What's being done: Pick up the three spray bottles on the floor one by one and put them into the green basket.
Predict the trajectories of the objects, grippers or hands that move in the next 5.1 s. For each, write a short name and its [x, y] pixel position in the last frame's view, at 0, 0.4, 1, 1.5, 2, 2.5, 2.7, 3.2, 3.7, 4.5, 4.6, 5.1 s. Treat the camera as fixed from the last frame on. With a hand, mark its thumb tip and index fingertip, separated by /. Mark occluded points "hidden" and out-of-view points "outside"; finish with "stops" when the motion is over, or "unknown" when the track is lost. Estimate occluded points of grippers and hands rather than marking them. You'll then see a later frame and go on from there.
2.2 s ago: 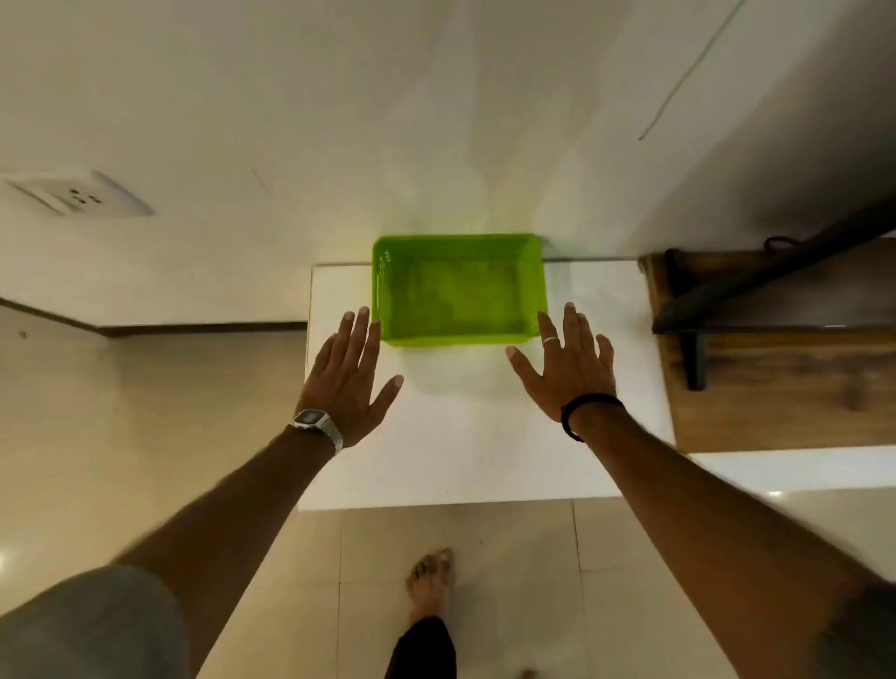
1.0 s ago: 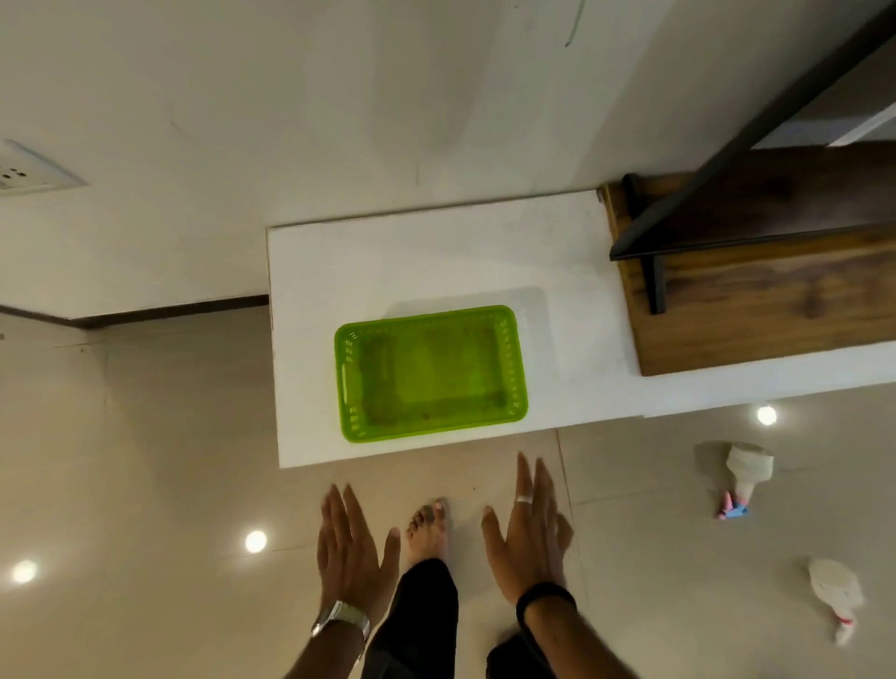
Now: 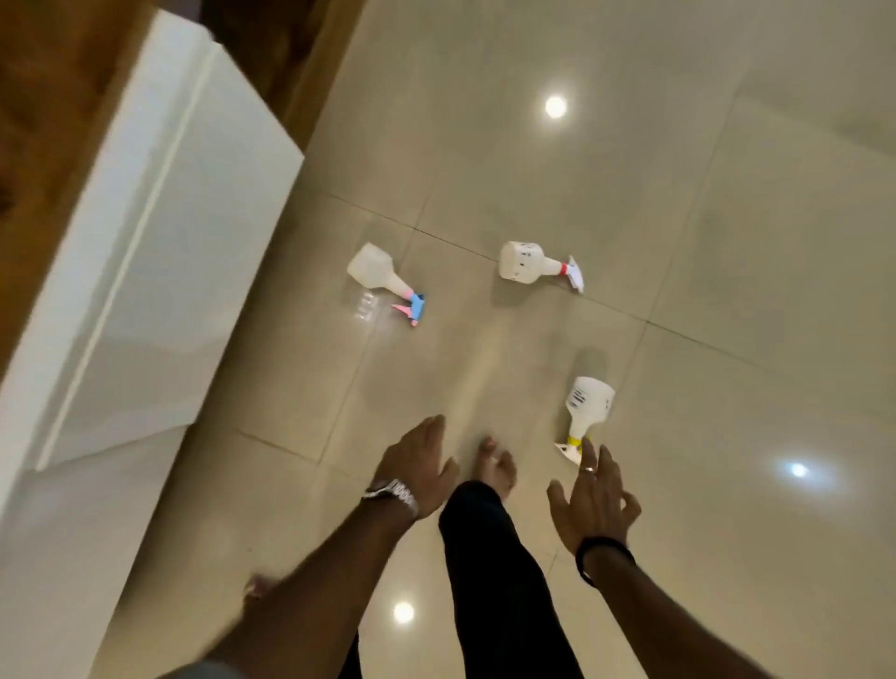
spray bottle with yellow trigger: [587, 412] [587, 412] [562, 404] [444, 379] outside outside outside outside stops
left hand: [453, 456]/[437, 411] [581, 410]/[560, 393] [560, 371]/[548, 386] [408, 337]/[424, 351] outside outside outside outside outside [436, 354]/[420, 315] [472, 329]/[460, 291] [524, 265]/[520, 238]
right hand: [558, 483]/[590, 444] [579, 419]/[623, 406] [549, 388]/[583, 382] [422, 341]/[451, 330] outside outside outside outside outside [504, 344]/[521, 317] [518, 318]/[536, 301] [543, 266]/[529, 285]

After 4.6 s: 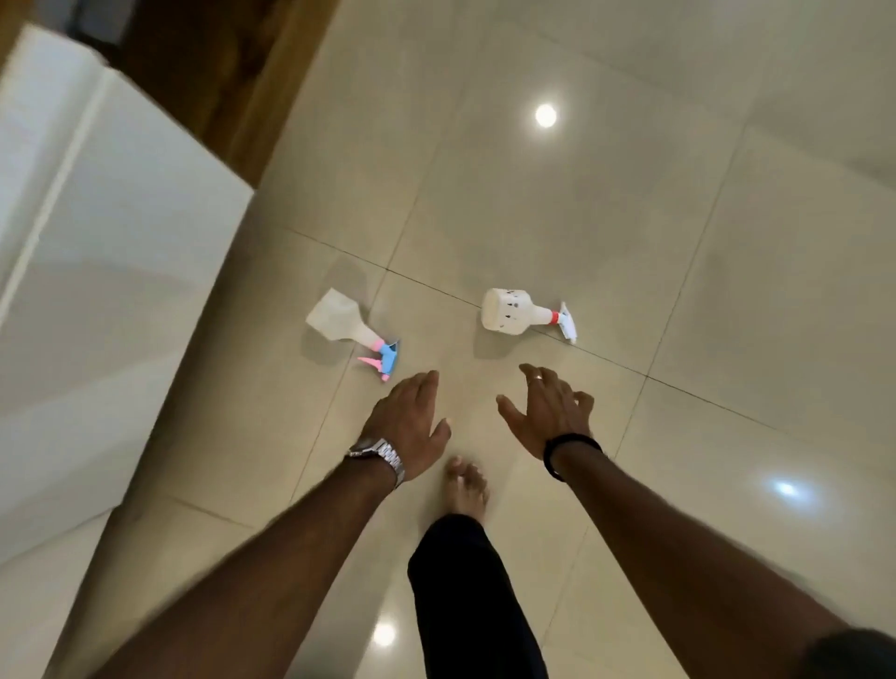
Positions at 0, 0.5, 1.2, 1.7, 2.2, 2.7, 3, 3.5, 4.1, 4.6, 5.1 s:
spray bottle with red collar and white trigger: [522, 314] [522, 314] [498, 335] [308, 391] outside outside outside outside stops
left hand: [446, 416]/[432, 366] [509, 320]/[505, 287] [477, 351]/[460, 328] [206, 430]/[247, 407] outside outside outside outside outside/[44, 628] [335, 341]/[331, 296] [326, 341]/[336, 292]
right hand: [502, 397]/[524, 371] [532, 320]/[516, 337] [482, 352]/[494, 348] [263, 455]/[309, 381] outside outside outside outside [179, 574]/[156, 510] [360, 364]/[361, 327] [358, 366]/[370, 357]

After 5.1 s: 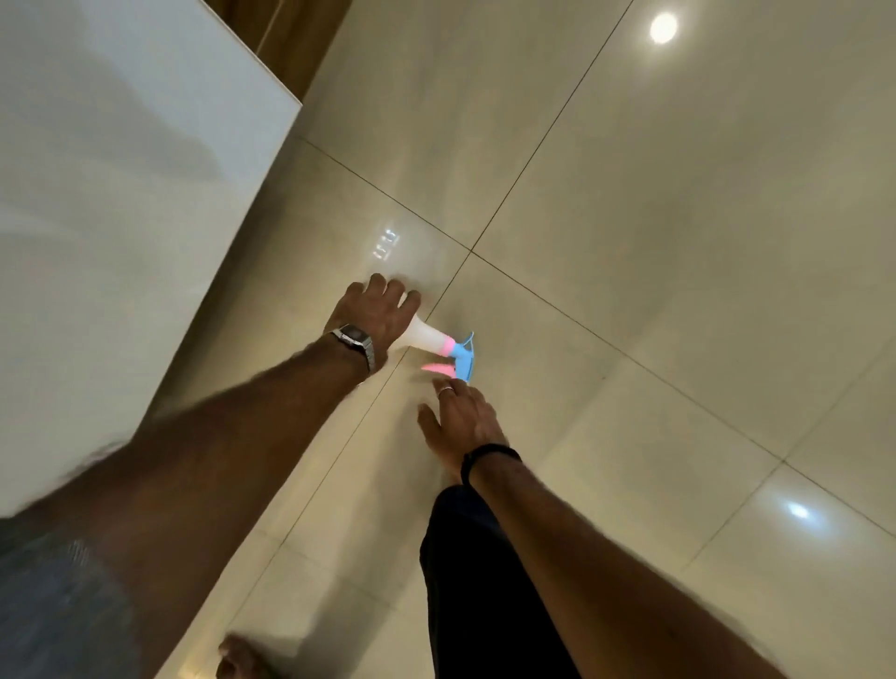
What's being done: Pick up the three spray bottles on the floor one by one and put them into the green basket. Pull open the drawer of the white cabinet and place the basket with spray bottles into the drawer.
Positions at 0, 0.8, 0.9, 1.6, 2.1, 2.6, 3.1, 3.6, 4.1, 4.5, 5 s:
spray bottle with blue and pink trigger: [414, 332] [69, 629] outside hidden outside outside outside outside stops
white cabinet drawer: [77, 378] [77, 378] [77, 378] [77, 378] [77, 378] [77, 378] [77, 378] [77, 378] [81, 575] [58, 588] [86, 585]
left hand: [383, 351]/[407, 285] outside outside outside outside outside outside outside outside outside outside
right hand: [421, 400]/[436, 381] outside/[103, 640] outside unknown

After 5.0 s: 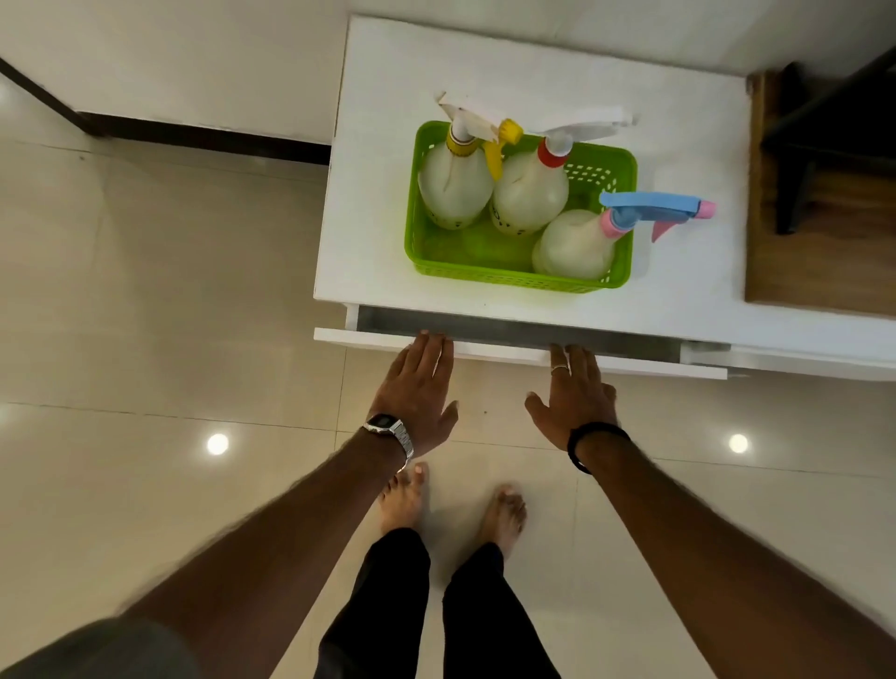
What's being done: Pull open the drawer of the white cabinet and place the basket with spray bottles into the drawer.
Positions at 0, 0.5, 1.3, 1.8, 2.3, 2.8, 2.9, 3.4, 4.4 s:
green plastic basket: [515, 227] [515, 227] [515, 227] [515, 227] [515, 227] [518, 233] [518, 236] [502, 339] [453, 451]
white cabinet drawer: [518, 350] [522, 387] [516, 434] [512, 451] [519, 462] stops
left hand: [455, 400]/[444, 337] [452, 469]/[442, 409] [447, 538]/[435, 512] [444, 577]/[427, 556] [403, 376]/[412, 386] [426, 235]/[424, 239] [421, 246]/[420, 243] [405, 384]/[387, 343] [386, 463]/[388, 462]
right hand: [532, 394]/[560, 346] [532, 473]/[551, 416] [539, 537]/[538, 518] [526, 564]/[534, 555] [581, 408]/[576, 415] [612, 272]/[599, 260] [610, 284]/[599, 263] [584, 399]/[589, 377] [507, 475]/[519, 458]

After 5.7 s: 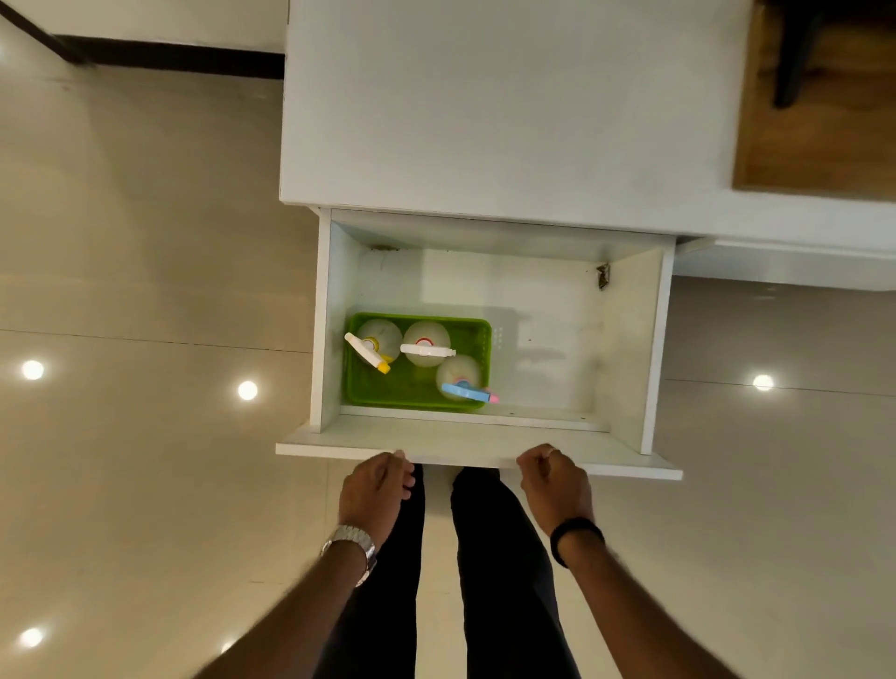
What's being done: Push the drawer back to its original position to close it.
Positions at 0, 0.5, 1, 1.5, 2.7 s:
white cabinet drawer: [490, 350] [491, 350] [489, 316] [492, 278] [487, 212]
left hand: [401, 452]/[412, 471] [350, 402]/[388, 416] [353, 331]/[384, 358] [356, 249]/[382, 294] [399, 142]/[411, 189]
right hand: [529, 459]/[519, 468] [536, 426]/[519, 442] [540, 358]/[527, 376] [551, 284]/[543, 311] [546, 187]/[538, 205]

